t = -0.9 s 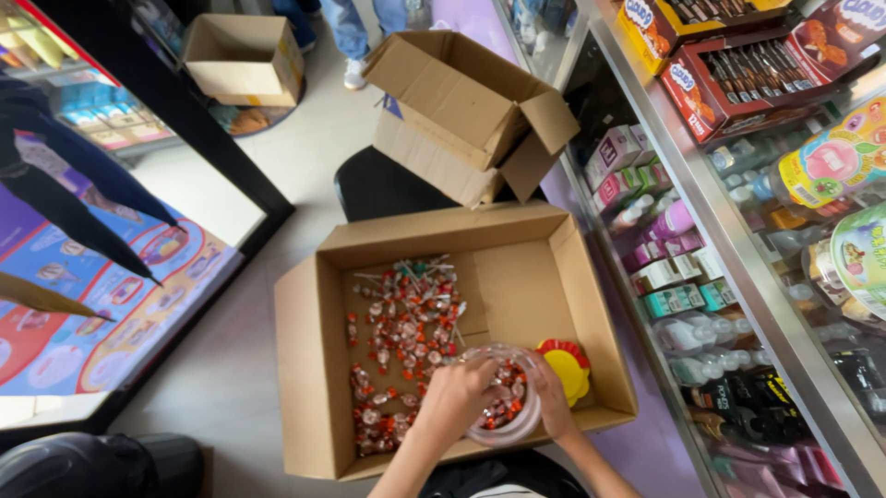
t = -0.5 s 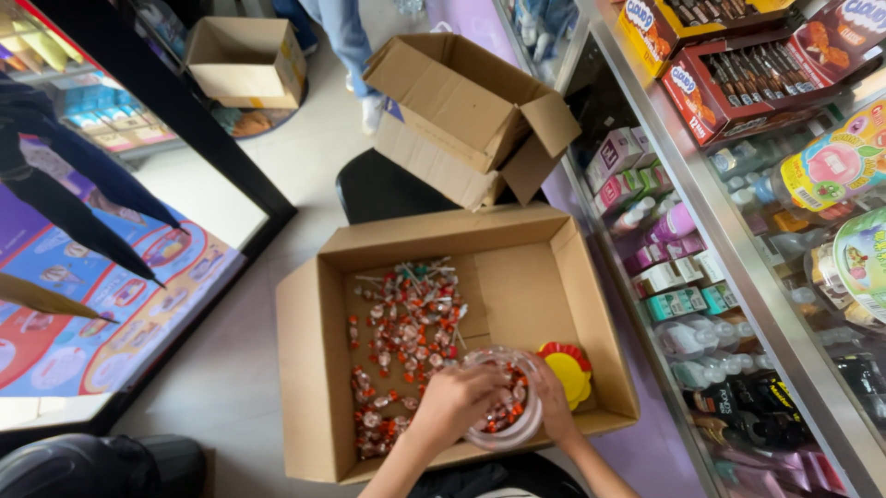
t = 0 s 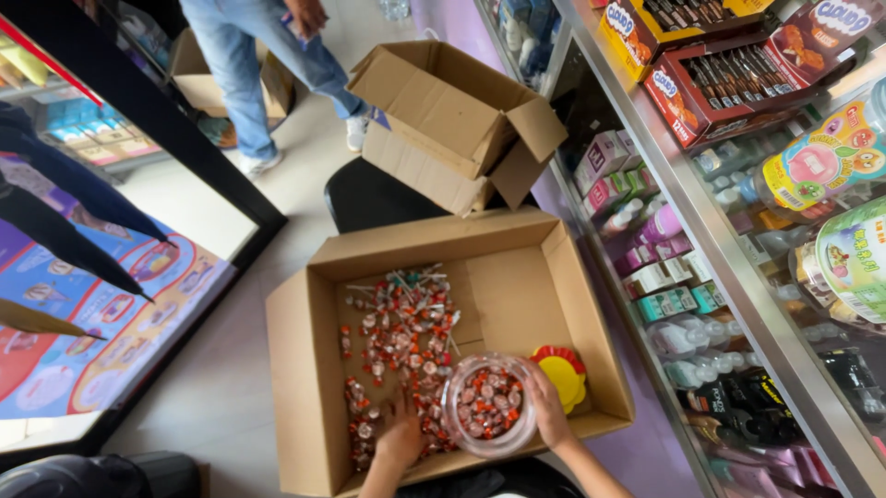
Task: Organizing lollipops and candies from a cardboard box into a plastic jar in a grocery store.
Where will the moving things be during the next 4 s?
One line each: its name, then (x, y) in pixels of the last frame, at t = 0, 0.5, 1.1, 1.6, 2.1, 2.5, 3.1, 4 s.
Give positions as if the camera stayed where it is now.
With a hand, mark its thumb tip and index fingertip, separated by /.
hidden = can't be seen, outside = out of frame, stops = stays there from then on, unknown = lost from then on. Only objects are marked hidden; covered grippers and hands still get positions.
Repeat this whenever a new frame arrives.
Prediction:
small bunch of orange-wrapped candies: hidden hidden hidden (417, 392) (490, 385) hidden hidden hidden
left hand: (431, 435)/(410, 386) (420, 429)/(416, 418) (409, 424)/(410, 423) (411, 398)/(413, 388) (491, 428)/(510, 412) (502, 417)/(503, 409) (388, 397)/(368, 374) (394, 427)/(391, 420)

